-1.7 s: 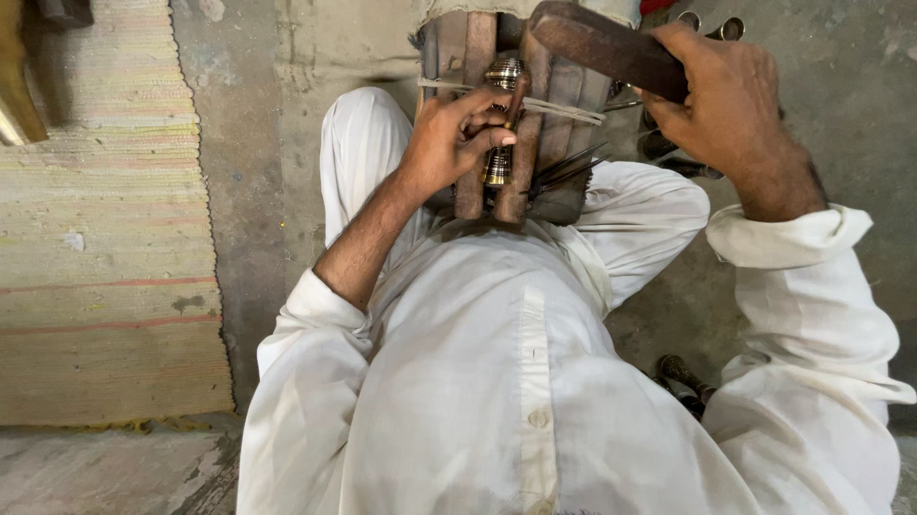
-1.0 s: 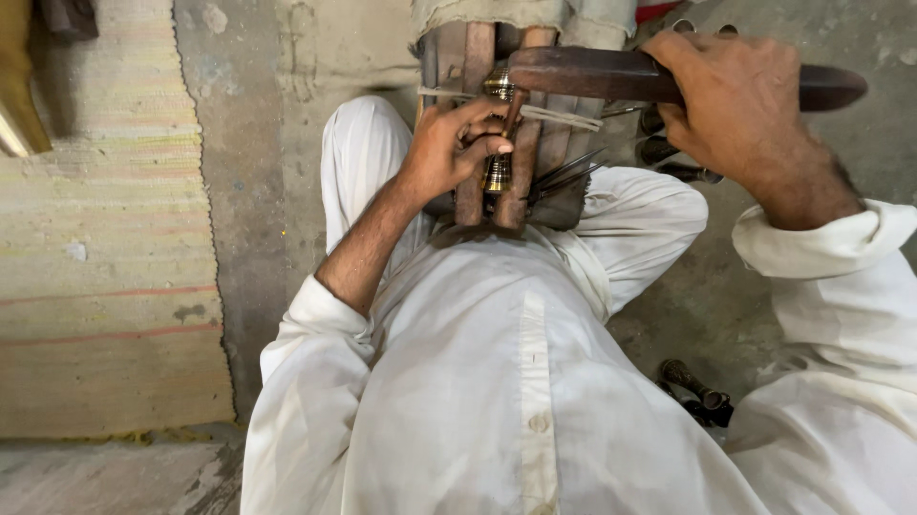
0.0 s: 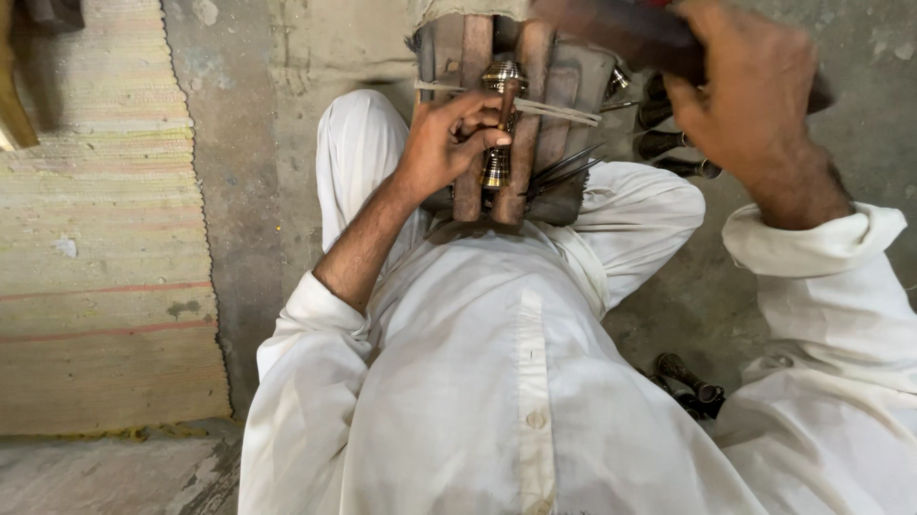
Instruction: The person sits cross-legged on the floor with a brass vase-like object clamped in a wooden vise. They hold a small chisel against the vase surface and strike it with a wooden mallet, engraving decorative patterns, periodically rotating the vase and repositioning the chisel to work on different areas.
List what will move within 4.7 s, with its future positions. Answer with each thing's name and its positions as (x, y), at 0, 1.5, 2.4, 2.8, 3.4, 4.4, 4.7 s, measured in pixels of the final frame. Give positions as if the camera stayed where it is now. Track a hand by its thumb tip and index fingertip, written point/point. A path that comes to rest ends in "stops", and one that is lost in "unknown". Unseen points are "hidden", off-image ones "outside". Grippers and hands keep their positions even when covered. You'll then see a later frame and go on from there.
dark wooden mallet stick: (666, 43) (667, 54) (547, 41) (499, 37) (583, 74) (658, 92) (663, 90)
small copper-handled chisel: (506, 109) (509, 108) (440, 105) (428, 131) (448, 102) (526, 104) (527, 104)
left hand: (504, 135)/(502, 100) (506, 130)/(503, 95) (467, 120)/(452, 100) (447, 150)/(434, 128) (463, 125)/(457, 98) (521, 133)/(522, 100) (519, 133)/(519, 99)
right hand: (677, 74)/(677, 30) (662, 80)/(670, 33) (530, 80)/(564, 43) (465, 83)/(499, 64) (538, 84)/(538, 54) (655, 115)/(670, 89) (664, 112)/(669, 73)

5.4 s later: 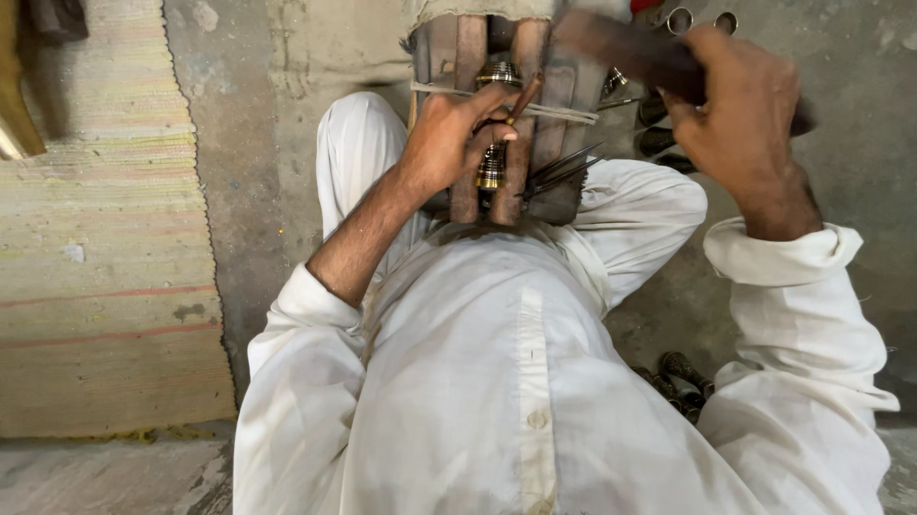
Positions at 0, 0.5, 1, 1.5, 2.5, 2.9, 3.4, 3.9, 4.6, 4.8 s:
dark wooden mallet stick: (666, 66) (643, 97) (658, 95) (665, 91) (660, 53) (679, 114) (636, 87) (652, 101) (655, 70) (666, 97)
left hand: (516, 130)/(517, 93) (518, 141)/(518, 104) (518, 141)/(519, 104) (519, 142)/(521, 105) (516, 139)/(516, 100) (512, 133)/(510, 98) (513, 150)/(509, 110) (516, 152)/(513, 115) stops
right hand: (677, 88)/(686, 56) (638, 127)/(656, 95) (661, 119)/(662, 77) (659, 106)/(671, 74) (663, 96)/(682, 61) (663, 136)/(648, 97) (634, 114)/(647, 80) (653, 123)/(653, 84) (652, 95)/(668, 70) (666, 119)/(657, 84)

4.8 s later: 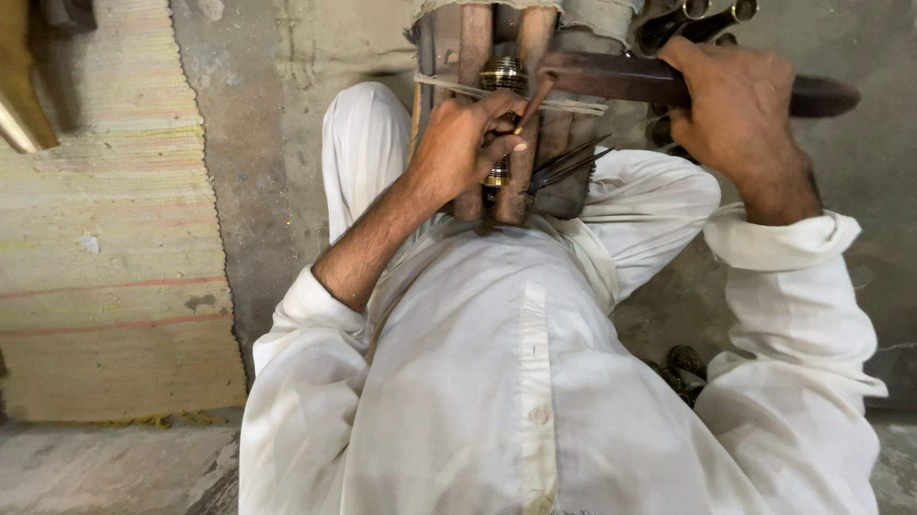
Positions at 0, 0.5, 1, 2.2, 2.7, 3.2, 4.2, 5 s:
dark wooden mallet stick: (681, 83) (655, 80) (618, 262) (601, 251) (626, 211) (618, 183) (598, 181) (630, 161)
small copper-handled chisel: (532, 106) (451, 69) (440, 81) (450, 15) (541, 60) (552, 86) (555, 93) (561, 115)
left hand: (520, 145)/(522, 107) (467, 101)/(455, 74) (441, 104)/(455, 91) (464, 45)/(466, 26) (530, 104)/(533, 62) (528, 119)/(545, 73) (524, 122)/(549, 83) (530, 120)/(546, 102)
right hand: (681, 106)/(672, 69) (636, 132)/(657, 89) (588, 231)/(600, 208) (599, 167)/(599, 148) (612, 180)/(602, 177) (591, 199)/(596, 175) (573, 210)/(583, 183) (625, 188)/(653, 155)

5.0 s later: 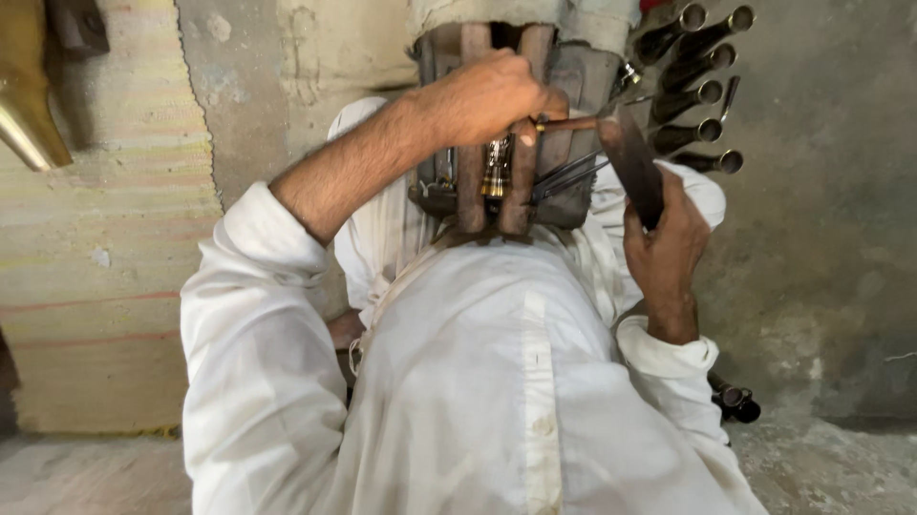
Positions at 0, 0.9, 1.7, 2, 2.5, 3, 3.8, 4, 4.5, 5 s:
dark wooden mallet stick: (635, 169) (588, 264) hidden hidden hidden hidden hidden hidden hidden hidden
small copper-handled chisel: (565, 124) (465, 106) (441, 100) (446, 122) (521, 233) (511, 226) (419, 123) (444, 87) (473, 72) (474, 68)
engraved black and brass vase: (496, 149) (496, 149) (500, 144) (514, 182) (546, 206) (574, 185) (491, 151) (501, 129) (519, 119) (525, 119)
left hand: (534, 130)/(550, 112) (480, 116)/(466, 89) (462, 107)/(452, 95) (468, 133)/(471, 111) (540, 277)/(519, 204) (538, 254)/(518, 202) (449, 143)/(446, 90) (482, 97)/(487, 43) (508, 79)/(520, 38) (504, 80)/(514, 31)
right hand: (630, 195)/(658, 163) (612, 209)/(620, 191) (521, 187)/(490, 183) (518, 166)/(491, 163) (525, 147)/(536, 128) (606, 116)/(600, 111) (517, 194)/(520, 133) (500, 197)/(517, 133) (488, 181)/(534, 121) (488, 179)/(549, 126)

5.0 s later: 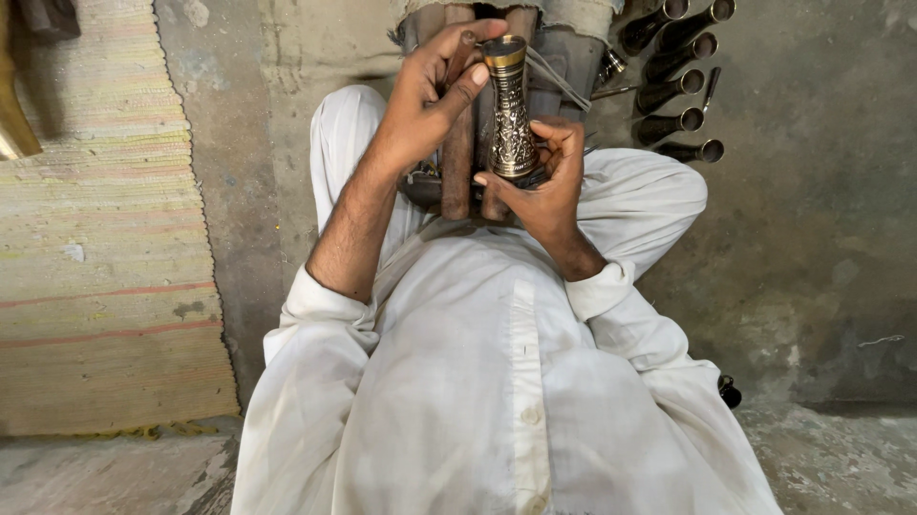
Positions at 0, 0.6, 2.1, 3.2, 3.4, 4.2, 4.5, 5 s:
dark wooden mallet stick: hidden hidden hidden (611, 146) (649, 127) (676, 91) (661, 91) (664, 106)
small copper-handled chisel: (458, 60) (463, 61) (465, 31) (535, 80) (538, 82) (534, 97) (530, 111) (480, 56)
engraved black and brass vase: (510, 110) (516, 113) (486, 116) (482, 143) stops
beige rope loop: (547, 69) (547, 69) (519, 52) (500, 45) stops
left hand: (489, 72)/(499, 22) (491, 76)/(505, 31) (478, 53)/(469, 6) (524, 123)/(527, 86) (523, 129)/(525, 90) (521, 139)/(532, 96) (517, 153)/(527, 115) (483, 101)/(485, 71)
right hand: (474, 173)/(534, 119) (481, 169)/(541, 124) (449, 180)/(513, 125) (611, 163)/(593, 153) (615, 177)/(616, 141) (656, 140)/(681, 109) (637, 139)/(655, 122) (631, 169)/(648, 147)

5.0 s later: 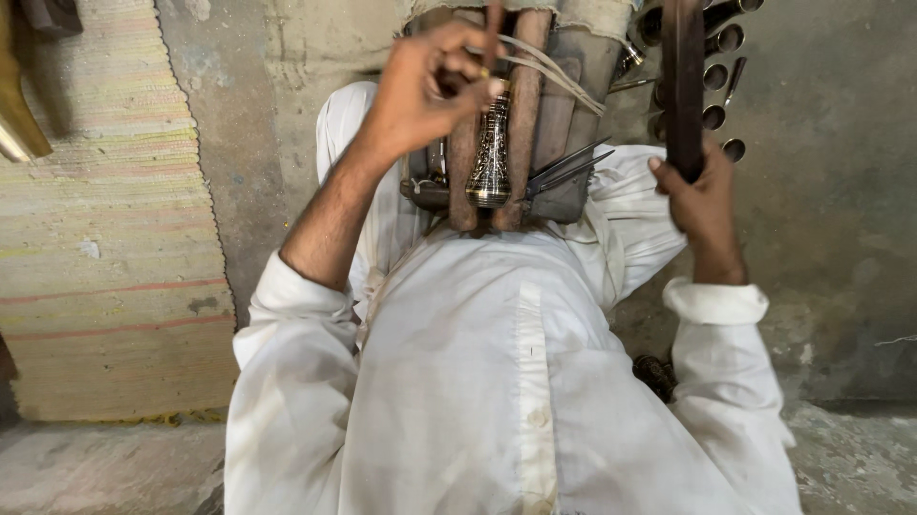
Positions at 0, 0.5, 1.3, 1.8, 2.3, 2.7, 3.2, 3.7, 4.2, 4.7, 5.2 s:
small copper-handled chisel: (490, 40) (489, 62) (480, 84) (427, 122) (425, 121) (420, 127) (447, 114) (452, 127) (444, 134) (445, 134) (464, 25)
engraved black and brass vase: (491, 143) (491, 141) (702, 195) (707, 321) (714, 328) stops
engraved black and brass vase: (729, 149) (729, 149) (729, 149) (729, 149) (729, 149) (712, 148) (589, 121) (495, 116) stops
bunch of thin metal chisels: (567, 169) (567, 169) (567, 169) (567, 169) (567, 169) (567, 169) (567, 169) (567, 169) (674, 122) (618, 114) (614, 114)
left hand: (493, 87)/(495, 56) (506, 79)/(503, 59) (516, 90)/(511, 79) (458, 127)/(453, 120) (462, 124)/(458, 114) (456, 130)/(453, 120) (481, 119)/(479, 101) (489, 149)/(472, 115) (483, 152)/(465, 126) (483, 154)/(464, 128) (467, 55)/outside
right hand: (646, 156)/(665, 132) (585, 187)/(597, 159) (647, 194)/(698, 160) (726, 285)/(746, 300) (721, 176)/(772, 183) (723, 116)/(748, 96) (594, 156)/(605, 161) (588, 109)/(615, 91) (734, 63)/(732, 77) (617, 83)/(641, 64) (507, 180)/(526, 145)

